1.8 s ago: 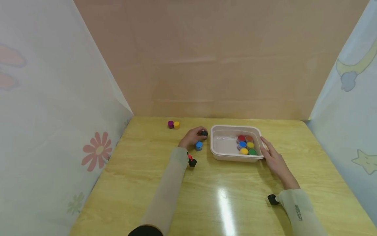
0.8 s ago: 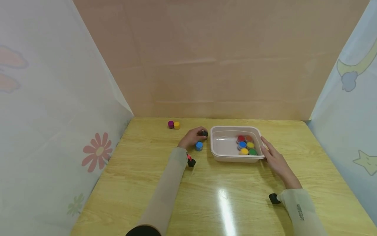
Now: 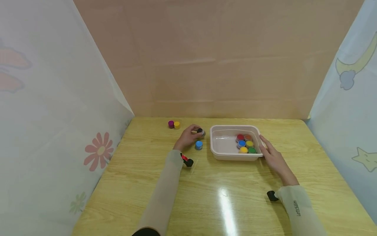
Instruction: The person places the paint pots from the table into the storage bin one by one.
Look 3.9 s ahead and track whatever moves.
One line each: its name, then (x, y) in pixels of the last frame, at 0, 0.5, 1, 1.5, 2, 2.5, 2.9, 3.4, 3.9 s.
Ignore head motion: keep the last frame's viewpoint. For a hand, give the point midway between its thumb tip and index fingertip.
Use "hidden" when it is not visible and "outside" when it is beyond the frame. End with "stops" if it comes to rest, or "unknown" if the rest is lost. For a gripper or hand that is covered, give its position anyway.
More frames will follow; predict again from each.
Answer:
black paint pot: (201, 132) (204, 125) (211, 128) (216, 130) (224, 130) (231, 130) (234, 129) (236, 131) (235, 133)
left hand: (205, 132) (206, 124) (216, 128) (222, 130) (230, 130) (237, 130) (239, 130) (242, 132) (241, 135)

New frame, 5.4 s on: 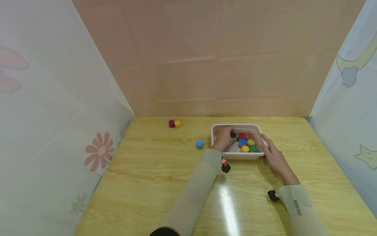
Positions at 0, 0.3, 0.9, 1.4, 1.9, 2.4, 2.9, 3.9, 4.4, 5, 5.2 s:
light blue paint pot: (200, 144) (200, 144) (200, 144) (200, 144) (200, 144) (200, 144) (200, 144) (199, 143) (199, 140) (202, 137) (205, 137)
left hand: (240, 136) (240, 136) (239, 134) (238, 126) (220, 129) (207, 140) (207, 143) (206, 144) (205, 141) (209, 138) (212, 137)

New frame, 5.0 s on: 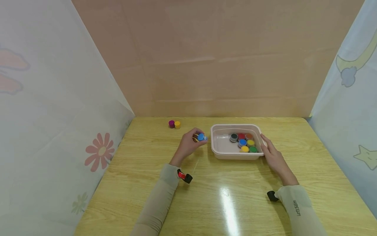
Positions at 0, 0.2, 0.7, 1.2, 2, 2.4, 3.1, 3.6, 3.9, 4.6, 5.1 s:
light blue paint pot: (201, 138) (205, 137) (213, 136) (226, 136) (236, 138) (236, 139) (235, 142) stops
left hand: (209, 138) (211, 138) (222, 137) (234, 136) (243, 139) (243, 141) (241, 143) (241, 143) (240, 143) (240, 140) (210, 113)

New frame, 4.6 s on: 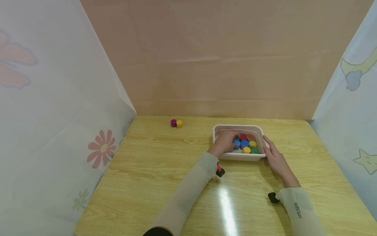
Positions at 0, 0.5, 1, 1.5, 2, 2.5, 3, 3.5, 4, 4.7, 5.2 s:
purple paint pot: (173, 123) (173, 123) (173, 123) (174, 124) (173, 125) (175, 118) (186, 117) (196, 122) (204, 126) (218, 132) (227, 136)
left hand: (243, 141) (213, 113) (179, 115) (178, 124) (178, 125) (179, 119) (190, 117) (202, 122) (210, 126) (224, 134) (233, 139)

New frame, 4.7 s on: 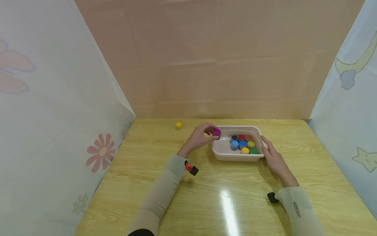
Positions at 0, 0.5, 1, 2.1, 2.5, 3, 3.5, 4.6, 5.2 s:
purple paint pot: (216, 133) (225, 137) (233, 142) (237, 149) stops
left hand: (222, 134) (231, 139) (239, 144) (243, 150) (242, 151) (243, 152) (244, 148) (185, 120) (184, 126)

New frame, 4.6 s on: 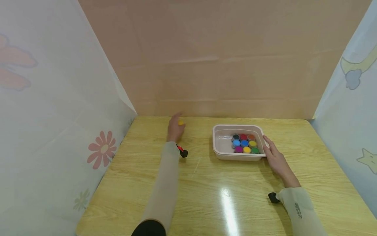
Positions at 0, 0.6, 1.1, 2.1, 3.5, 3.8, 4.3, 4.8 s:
yellow paint pot: (181, 123) (182, 125) (183, 126) (198, 119) (216, 123) (219, 124) (224, 127) (228, 132)
left hand: (186, 118) (186, 125) (187, 125) (204, 119) (222, 123) (224, 124) (230, 128) (235, 134)

